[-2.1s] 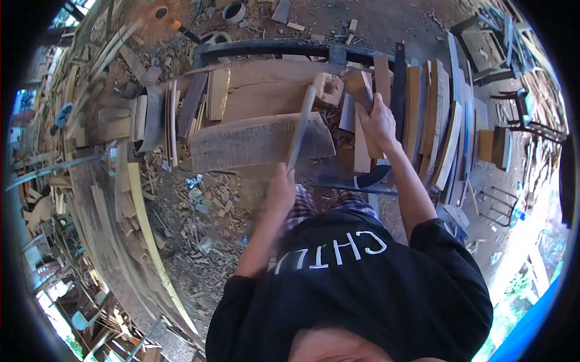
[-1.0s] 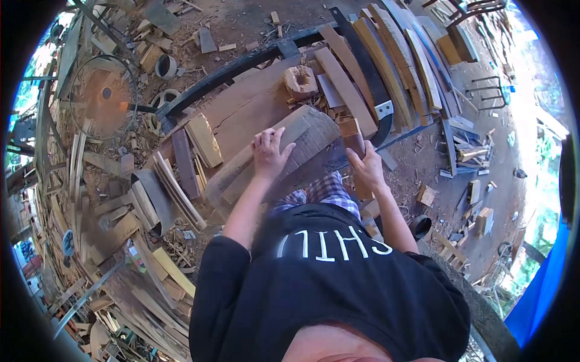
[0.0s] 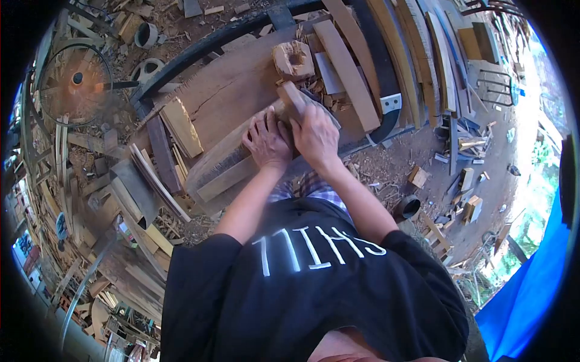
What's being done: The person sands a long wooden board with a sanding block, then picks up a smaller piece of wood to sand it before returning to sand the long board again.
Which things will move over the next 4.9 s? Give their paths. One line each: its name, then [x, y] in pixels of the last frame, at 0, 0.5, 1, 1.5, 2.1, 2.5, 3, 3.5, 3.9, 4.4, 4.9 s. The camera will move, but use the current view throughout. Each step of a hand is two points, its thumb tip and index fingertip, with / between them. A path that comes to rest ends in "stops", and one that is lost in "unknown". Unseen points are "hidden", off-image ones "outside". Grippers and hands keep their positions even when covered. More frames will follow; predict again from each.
wooden sanding block wrapped in sandpaper: [304, 116] [298, 110] [317, 149] [294, 119] [296, 127] [301, 133] [333, 173] [370, 176] [330, 136] [323, 127] [324, 138]
long thin wooden slat: [245, 168] [239, 165] [242, 173] [242, 173] [241, 174] [243, 172] [246, 170] [259, 164] [256, 160] [252, 160] [251, 160]
left hand: [282, 123]/[270, 108] [268, 111]/[262, 105] [275, 123]/[264, 111] [273, 121]/[264, 110] [272, 121]/[261, 106] [272, 122]/[261, 107] [270, 120]/[261, 106] [307, 141]/[296, 122] [302, 118]/[288, 108] [297, 115]/[282, 102] [294, 117]/[281, 102]
right hand: [295, 122]/[307, 115] [291, 116]/[302, 107] [310, 152]/[322, 145] [282, 125]/[297, 115] [288, 132]/[301, 121] [291, 132]/[303, 123] [323, 175]/[334, 160] [364, 171]/[372, 167] [322, 134]/[337, 117] [319, 132]/[332, 111] [321, 141]/[334, 121]

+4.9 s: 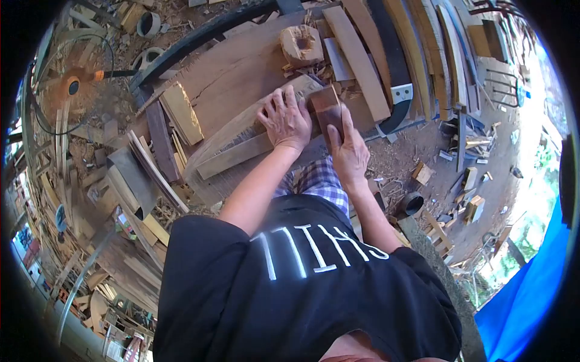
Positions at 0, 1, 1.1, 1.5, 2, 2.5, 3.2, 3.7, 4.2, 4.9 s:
wooden sanding block wrapped in sandpaper: [333, 125] [337, 133] [333, 122] [332, 118] [374, 184] [370, 172] [366, 164] [361, 158] [331, 121] [317, 93]
long thin wooden slat: [255, 147] [256, 146] [256, 146] [256, 146] [260, 146] [267, 145] [266, 150] [260, 150] [255, 152] [249, 152]
left hand: [302, 102]/[288, 86] [299, 102]/[288, 88] [299, 102]/[288, 88] [298, 103]/[288, 88] [309, 107]/[300, 90] [322, 117]/[314, 98] [324, 122]/[327, 108] [304, 119]/[309, 109] [298, 105]/[290, 108] [299, 109]/[291, 109]
right hand: [331, 128]/[344, 107] [328, 132]/[345, 109] [326, 126]/[341, 103] [325, 120]/[342, 97] [376, 179]/[381, 165] [376, 165]/[375, 152] [375, 155]/[371, 143] [369, 150]/[368, 135] [326, 126]/[339, 105] [313, 107]/[321, 85]

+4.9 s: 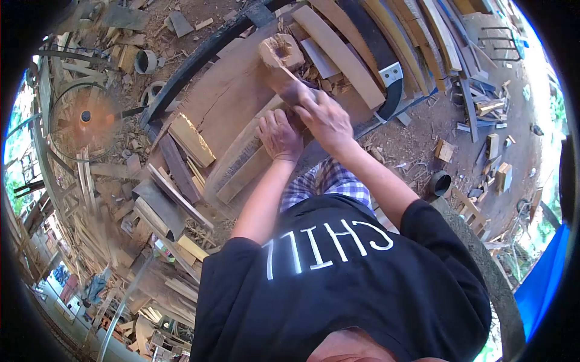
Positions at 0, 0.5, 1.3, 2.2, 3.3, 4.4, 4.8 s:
wooden sanding block wrapped in sandpaper: [300, 97] [320, 120] [310, 110] [294, 100] [389, 169] [306, 128] [294, 105]
long thin wooden slat: [253, 165] [253, 165] [253, 164] [254, 165] [267, 161] [254, 171] [250, 163]
left hand: [291, 115]/[284, 117] [291, 117]/[284, 116] [291, 115]/[284, 117] [291, 117]/[285, 117] [310, 127]/[301, 112] [285, 124]/[279, 125] [277, 118]/[273, 117]
right hand: [300, 111]/[302, 89] [313, 127]/[316, 103] [308, 123]/[310, 100] [293, 105]/[292, 82] [388, 167]/[395, 156] [303, 134]/[313, 125] [294, 118]/[303, 108]

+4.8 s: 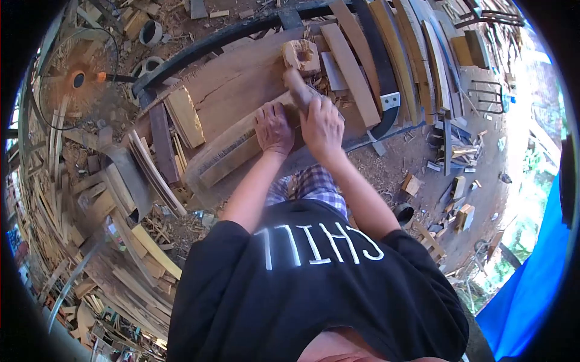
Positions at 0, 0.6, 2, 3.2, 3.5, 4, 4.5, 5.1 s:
wooden sanding block wrapped in sandpaper: [307, 104] [329, 79] [329, 119] [306, 119] [281, 132] [240, 156] [275, 146] [271, 141]
long thin wooden slat: [246, 150] [251, 142] [278, 156] [284, 138] [275, 143] [274, 131] [274, 127] [280, 129]
left hand: [286, 113]/[281, 111] [287, 104]/[281, 106] [285, 158]/[287, 156] [345, 146]/[326, 130] [349, 133]/[335, 116] [351, 122]/[343, 110] [337, 115]/[332, 101] [339, 116]/[333, 100]
right hand: [303, 116]/[315, 109] [319, 87]/[335, 79] [328, 132]/[336, 117] [307, 128]/[307, 109] [284, 141]/[279, 124] [249, 160]/[239, 147] [274, 149]/[263, 139] [276, 145]/[267, 131]

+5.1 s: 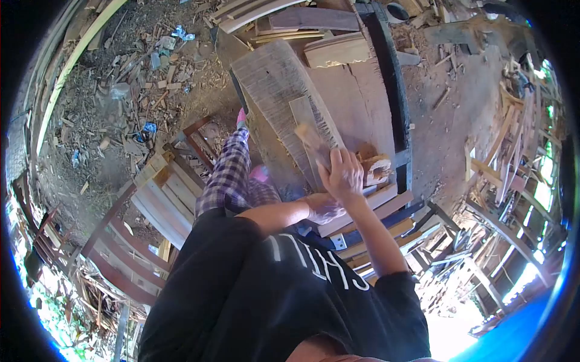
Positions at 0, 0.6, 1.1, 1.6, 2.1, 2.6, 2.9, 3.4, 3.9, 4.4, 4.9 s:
wooden sanding block wrapped in sandpaper: [323, 157] [313, 150] [317, 166] [318, 168] [316, 157] [310, 140] [293, 98] [297, 103] [304, 126] [317, 149] [315, 148]
right hand: [319, 162]/[333, 153] [314, 158]/[322, 146] [313, 169]/[323, 157] [314, 170]/[324, 158] [313, 161]/[324, 150] [305, 143]/[319, 129] [289, 102]/[301, 87] [293, 110]/[307, 97] [301, 130]/[313, 116] [313, 154]/[324, 139] [309, 148]/[321, 136]

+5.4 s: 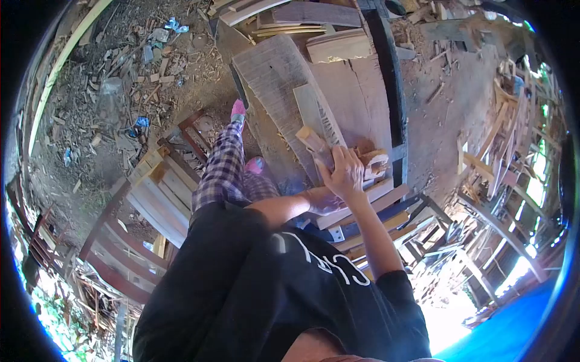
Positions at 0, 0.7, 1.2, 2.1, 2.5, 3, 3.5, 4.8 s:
wooden sanding block wrapped in sandpaper: [326, 157] [312, 88] [313, 124] [323, 160] [317, 130] [314, 115] [317, 112] [314, 130]
right hand: [318, 158]/[331, 144] [305, 90]/[320, 77] [306, 127]/[320, 115] [317, 159]/[329, 144] [313, 134]/[326, 125] [308, 120]/[321, 107] [312, 116]/[326, 104] [307, 134]/[320, 122]

